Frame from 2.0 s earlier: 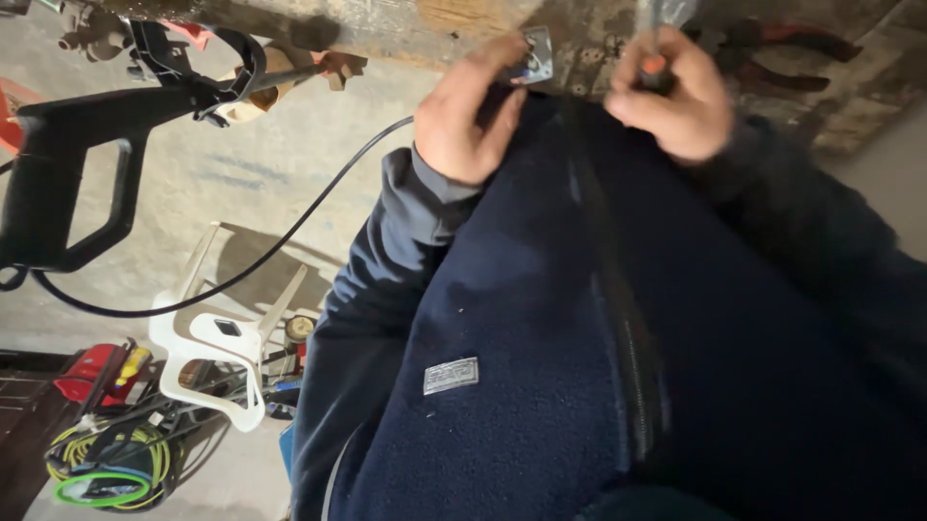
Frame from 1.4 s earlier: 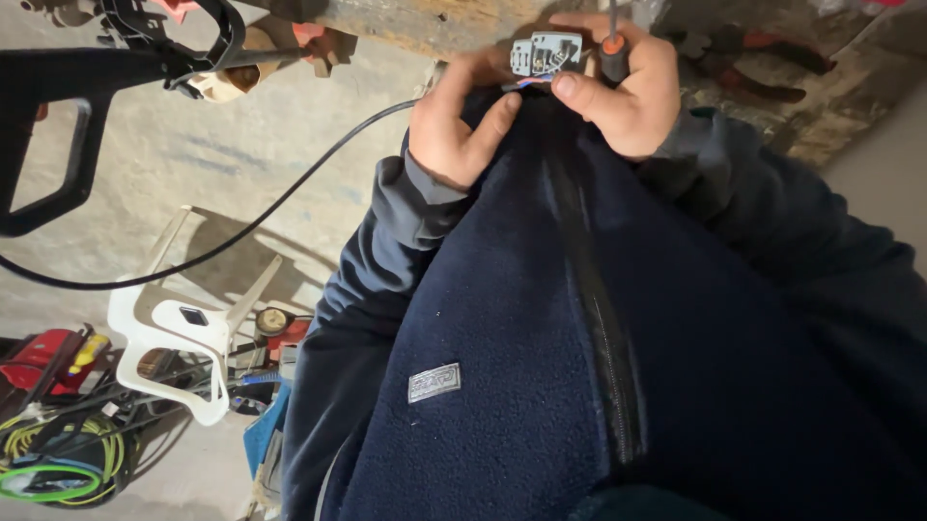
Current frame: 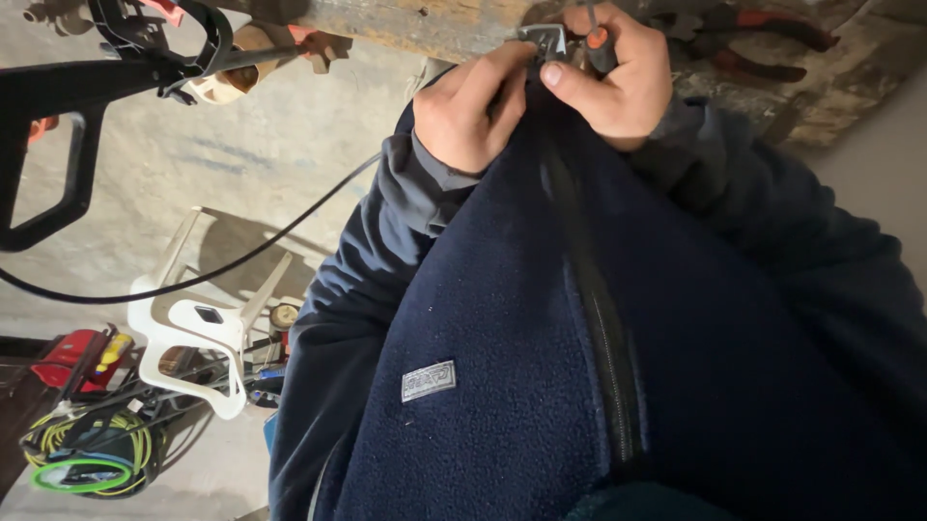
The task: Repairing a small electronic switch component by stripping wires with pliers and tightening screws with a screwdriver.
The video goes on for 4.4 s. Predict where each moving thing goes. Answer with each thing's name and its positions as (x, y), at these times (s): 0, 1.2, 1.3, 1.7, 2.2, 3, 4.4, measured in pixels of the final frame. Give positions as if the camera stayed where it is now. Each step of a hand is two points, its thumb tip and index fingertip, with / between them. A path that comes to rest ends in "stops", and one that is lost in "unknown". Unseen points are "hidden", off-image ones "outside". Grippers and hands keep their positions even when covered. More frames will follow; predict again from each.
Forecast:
small grey switch component: (543, 42) (537, 49) (536, 49) (537, 52) (540, 75) (525, 84) (478, 125)
black screwdriver with orange collar: (597, 36) (586, 46) (584, 45) (579, 56) (570, 68) (562, 65) (580, 56)
black power cable: (239, 260) (239, 247) (238, 247) (238, 238) (234, 234) (231, 240) (188, 235)
left hand: (518, 76)/(525, 44) (514, 81)/(513, 63) (515, 81)/(514, 63) (515, 85)/(518, 62) (519, 89)/(513, 64) (518, 102)/(508, 49) (465, 135)/(475, 108)
right hand: (552, 70)/(564, 38) (545, 76)/(563, 42) (549, 75)/(564, 41) (549, 78)/(565, 46) (536, 102)/(568, 59) (535, 114)/(553, 75) (609, 92)/(589, 36)

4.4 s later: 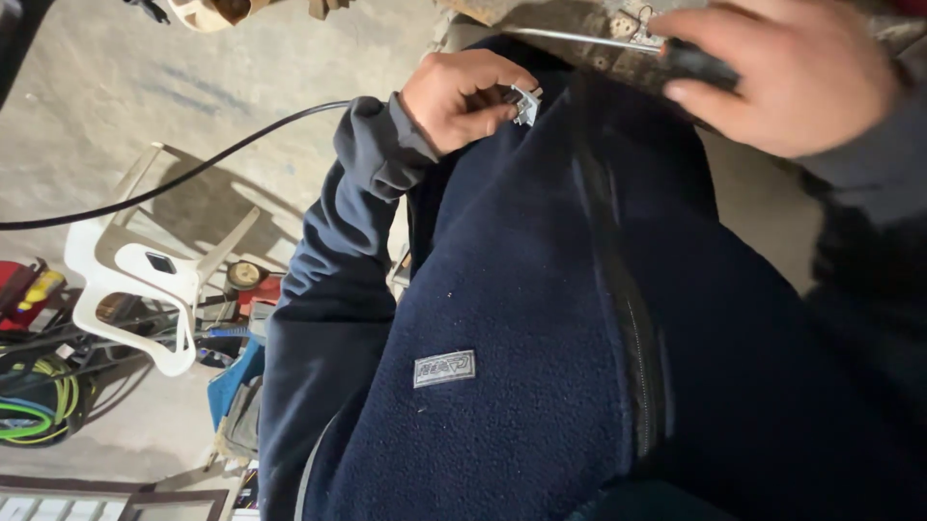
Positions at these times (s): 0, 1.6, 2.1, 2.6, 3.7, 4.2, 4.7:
small grey switch component: (526, 104) (525, 100) (527, 104) (533, 100) (526, 76) stops
grey screwdriver with orange grip patches: hidden hidden hidden (567, 28) (572, 66) stops
black power cable: (196, 169) (211, 157) (222, 153) (227, 147) (229, 124) stops
left hand: (509, 112)/(528, 85) (510, 109)/(536, 29) (514, 112)/(531, 61) (512, 111)/(526, 75) (505, 90)/(506, 69) stops

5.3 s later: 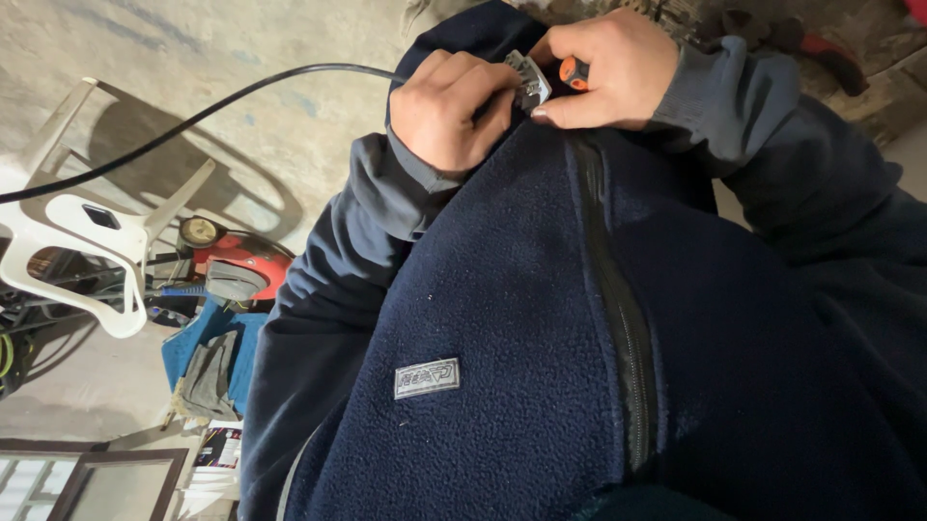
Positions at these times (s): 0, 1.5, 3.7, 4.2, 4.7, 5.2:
grey screwdriver with orange grip patches: (572, 72) (569, 82) (697, 47) (682, 88) (668, 111) (664, 112)
left hand: (508, 91)/(509, 76) (515, 104)/(503, 88) (518, 111)/(505, 104) (519, 113)/(510, 108) stops
right hand: (544, 117)/(537, 69) (540, 119)/(538, 69) (780, 53)/(770, 25) (738, 127)/(735, 48) (731, 158)/(775, 90) (711, 175)/(747, 87)

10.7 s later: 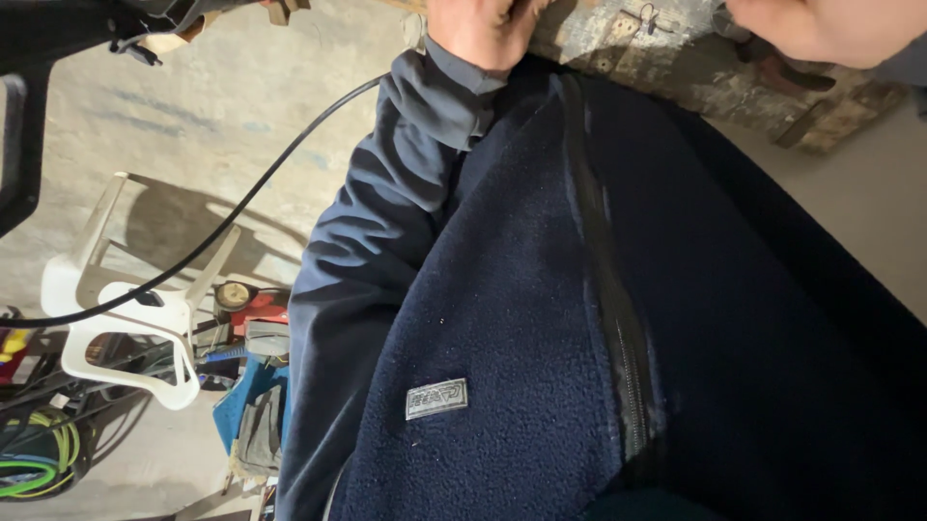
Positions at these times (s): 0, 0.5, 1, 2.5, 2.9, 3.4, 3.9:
small grey switch component: hidden hidden outside (557, 33) (544, 29) (552, 42) (560, 41)
black power cable: hidden hidden (213, 245) (193, 285) (185, 298) (187, 282) (206, 271)

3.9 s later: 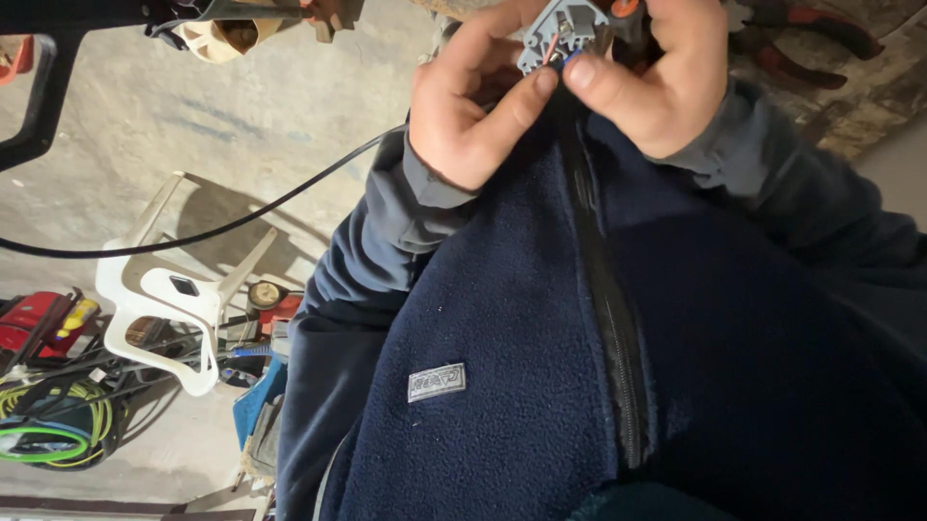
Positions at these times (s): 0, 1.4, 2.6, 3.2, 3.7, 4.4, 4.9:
small grey switch component: (565, 35) (566, 66) (506, 111) (507, 111) (503, 123) stops
black screwdriver with orange collar: (623, 7) (629, 31) (717, 124) (706, 119) (689, 135) (666, 131) (700, 136)
black power cable: (225, 227) (203, 262) (209, 249) (209, 248) (210, 230) (211, 223) (210, 220)
left hand: (545, 86)/(535, 22) (554, 109)/(532, 88) (494, 139)/(499, 90) (495, 142)/(498, 92) (499, 156)/(494, 103) (503, 154)/(497, 102) (509, 155)/(502, 102)
right hand: (580, 61)/(603, 28) (571, 86)/(577, 51) (748, 148)/(760, 103) (731, 147)/(736, 96) (710, 143)/(709, 114) (705, 162)/(689, 130) (723, 143)/(703, 128)

